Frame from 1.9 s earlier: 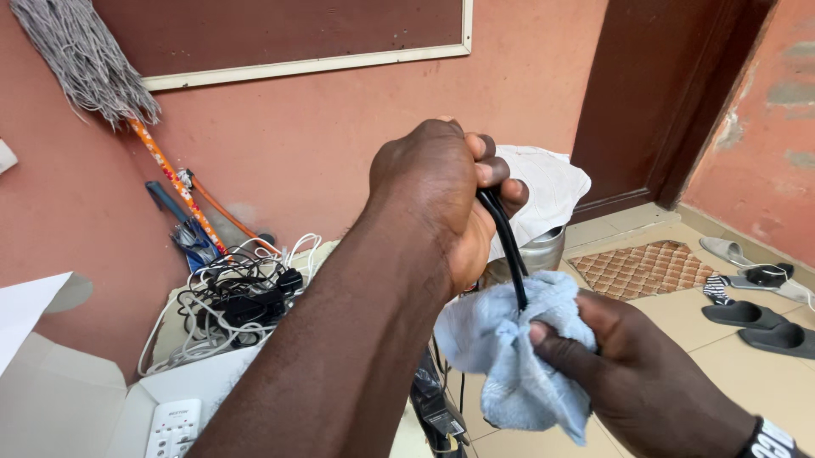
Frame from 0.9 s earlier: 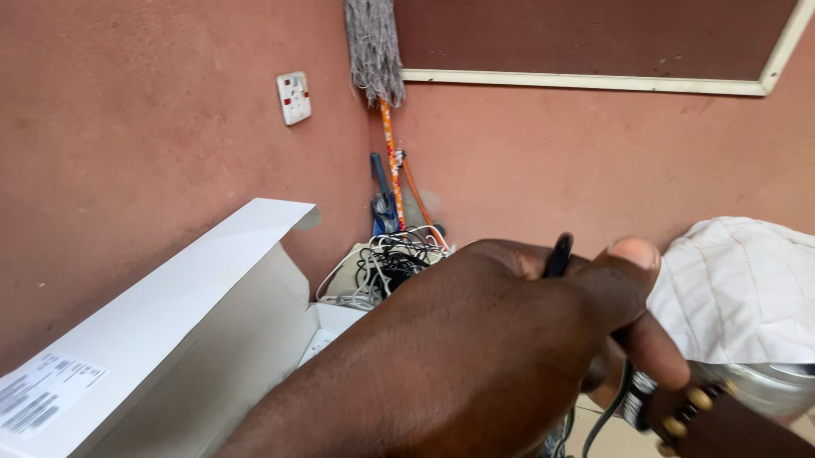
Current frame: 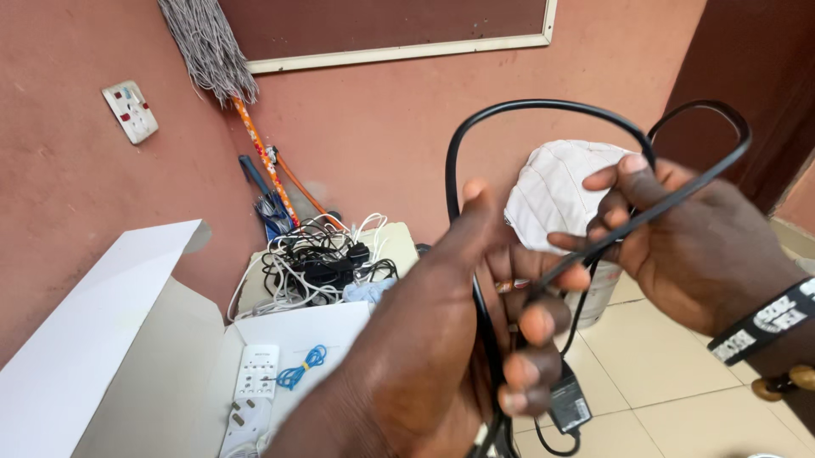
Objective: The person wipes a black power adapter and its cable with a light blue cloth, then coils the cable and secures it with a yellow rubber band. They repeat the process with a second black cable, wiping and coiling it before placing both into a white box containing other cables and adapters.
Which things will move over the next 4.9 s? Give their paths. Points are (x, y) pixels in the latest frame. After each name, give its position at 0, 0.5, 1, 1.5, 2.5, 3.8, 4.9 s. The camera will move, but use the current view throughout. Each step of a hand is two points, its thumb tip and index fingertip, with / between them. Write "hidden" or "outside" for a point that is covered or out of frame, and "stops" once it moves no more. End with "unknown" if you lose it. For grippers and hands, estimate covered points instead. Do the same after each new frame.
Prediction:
black power adapter with cable: (560, 369) (579, 342) (514, 125) (605, 80) outside outside outside
left hand: (471, 189)/(569, 283) (500, 314)/(588, 373) (485, 114)/(492, 121) (616, 78)/(573, 110) (632, 56)/(594, 64) (638, 6)/(648, 32) outside
right hand: (629, 160)/(594, 186) (732, 16)/(659, 59) (701, 188)/(666, 139) (670, 115)/(659, 107) outside outside outside

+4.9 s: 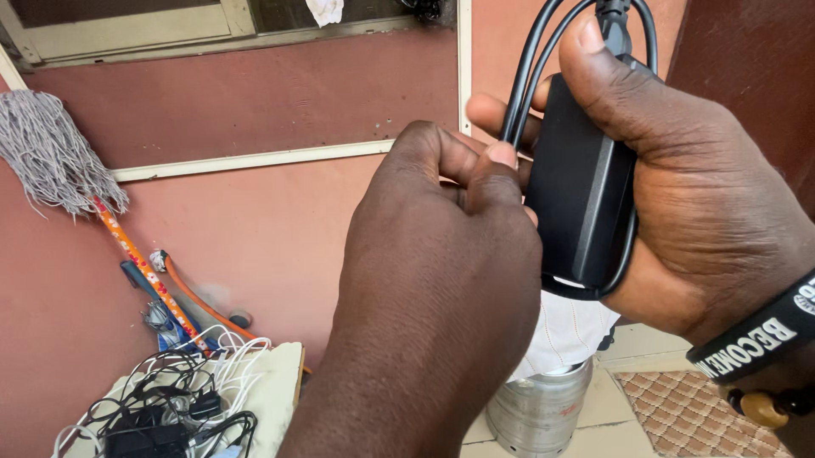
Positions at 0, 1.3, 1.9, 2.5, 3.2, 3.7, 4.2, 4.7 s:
black power adapter with cable: (586, 178) (466, 213) (519, 189) (518, 149) (480, 220) (556, 186) (502, 145) (392, 154)
left hand: (507, 157)/(506, 182) (384, 150)/(398, 245) (433, 133)/(463, 203) (414, 204)/(498, 269) (420, 89)/(415, 188) (477, 116)/(499, 165) (537, 188)/(484, 228) (287, 180)/(377, 249)
right hand: (607, 57)/(552, 95) (455, 289)/(497, 237) (498, 122)/(469, 153) (524, 67)/(507, 97) (421, 295)/(432, 252) (508, 163)/(471, 188) (486, 45)/(478, 67) (356, 45)/(355, 67)

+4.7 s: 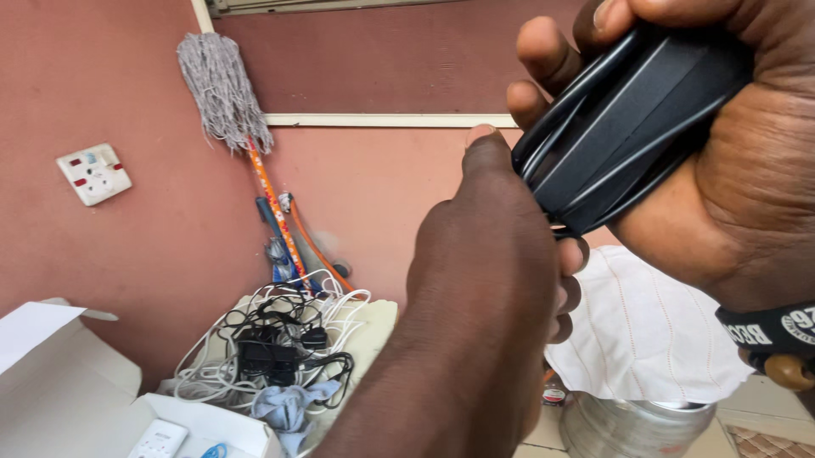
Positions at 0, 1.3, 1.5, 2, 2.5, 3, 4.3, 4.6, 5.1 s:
black power adapter with cable: (630, 127) (649, 225) (758, 218) outside (811, 177) (615, 299) (737, 241) outside outside
left hand: (480, 140)/(563, 228) (604, 96)/(571, 202) (668, 65)/(669, 154) (775, 150)/(706, 248) (706, 161)/(705, 321) (603, 227)/(529, 309) (659, 225)/(594, 266) (755, 264)/(699, 304) outside/(749, 281)
right hand: outside/(633, 21) (589, 283)/(608, 268) (674, 164)/(642, 175) outside/(786, 102) (799, 87)/(780, 110) (602, 347)/(623, 173) (687, 305)/(752, 300) (754, 308)/(809, 310) (806, 266)/outside

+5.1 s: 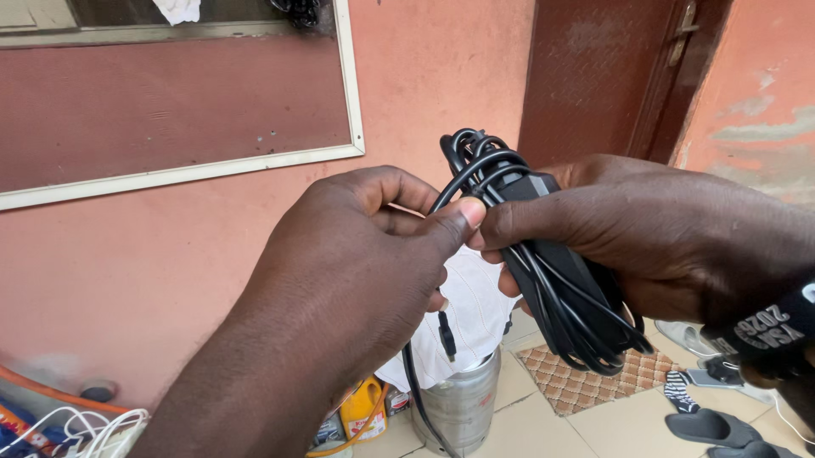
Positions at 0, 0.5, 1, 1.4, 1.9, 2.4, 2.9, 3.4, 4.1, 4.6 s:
black power adapter with cable: (550, 254) (488, 269) (459, 270) (460, 244) (464, 215) (431, 221) (346, 254) (340, 286) (341, 318) (472, 362)
left hand: (466, 215)/(448, 254) (383, 222)/(373, 233) (391, 237)/(383, 240) (515, 232)/(409, 267) (461, 239)/(400, 242) (446, 267)/(388, 263) (339, 196)/(370, 265) (342, 330)/(322, 277) (371, 360)/(326, 352) (439, 457)/(381, 313)
right hand: (478, 229)/(503, 249) (429, 207)/(431, 239) (414, 150)/(405, 212) (437, 188)/(419, 232) (439, 166)/(432, 197) (409, 146)/(410, 176) (410, 301)/(398, 323) (459, 309)/(471, 316) (391, 250)/(390, 235) (409, 296)/(408, 294)

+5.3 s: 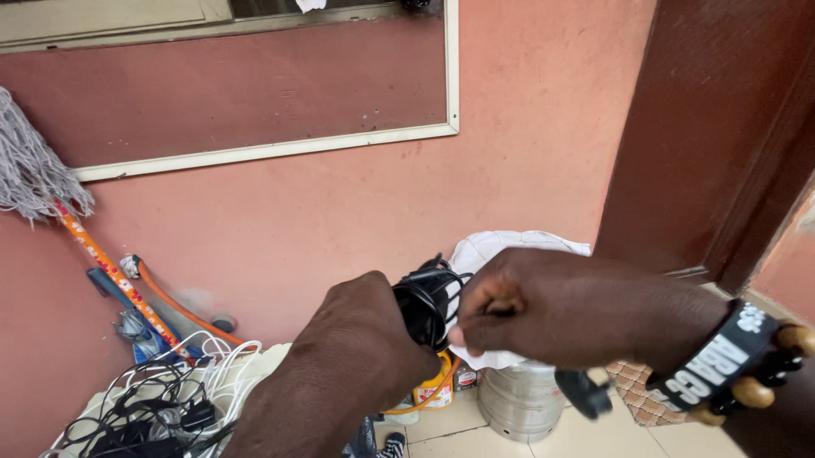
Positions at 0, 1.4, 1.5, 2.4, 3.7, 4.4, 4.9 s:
black power adapter with cable: (427, 305) (380, 333) (376, 328) (435, 272) (505, 272) (520, 310) (515, 318)
left hand: (433, 373)/(376, 336) (381, 357)/(388, 320) (388, 344)/(392, 312) (438, 298)/(416, 238) (509, 296)/(471, 255) (515, 300)/(520, 290) (506, 318)/(482, 305)
right hand: (455, 342)/(471, 365) (465, 363)/(450, 382) (457, 314)/(434, 319) (528, 218)/(507, 235) (624, 242)/(588, 232) (674, 282)/(616, 241) (603, 240)/(571, 262)

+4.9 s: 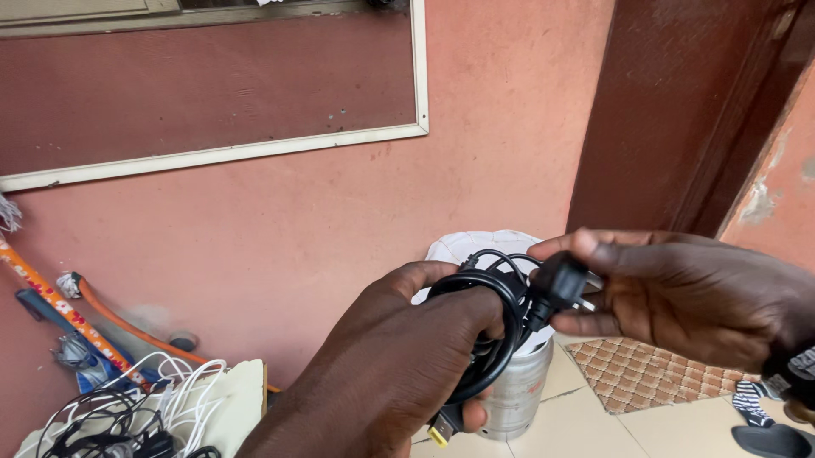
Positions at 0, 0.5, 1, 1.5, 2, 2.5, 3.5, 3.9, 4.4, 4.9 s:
black power adapter with cable: (490, 324) (481, 351) (438, 352) (439, 364) (439, 325) (455, 290) (450, 365) (413, 407) (440, 391) (439, 432)
left hand: (482, 327)/(457, 312) (477, 325)/(487, 332) (436, 318)/(440, 331) (424, 358)/(429, 351) (430, 353)/(388, 322) (470, 338)/(409, 271) (451, 357)/(424, 372) (393, 383)/(411, 386) (416, 337)/(442, 353) (402, 414)/(391, 429)
right hand: (573, 242)/(542, 263) (559, 246)/(538, 298) (575, 301)/(527, 292) (533, 300)/(516, 302) (530, 260)/(516, 245) (504, 252)/(501, 263) (487, 318)/(500, 325) (473, 325)/(455, 332) (482, 326)/(416, 398) (458, 314)/(404, 393)

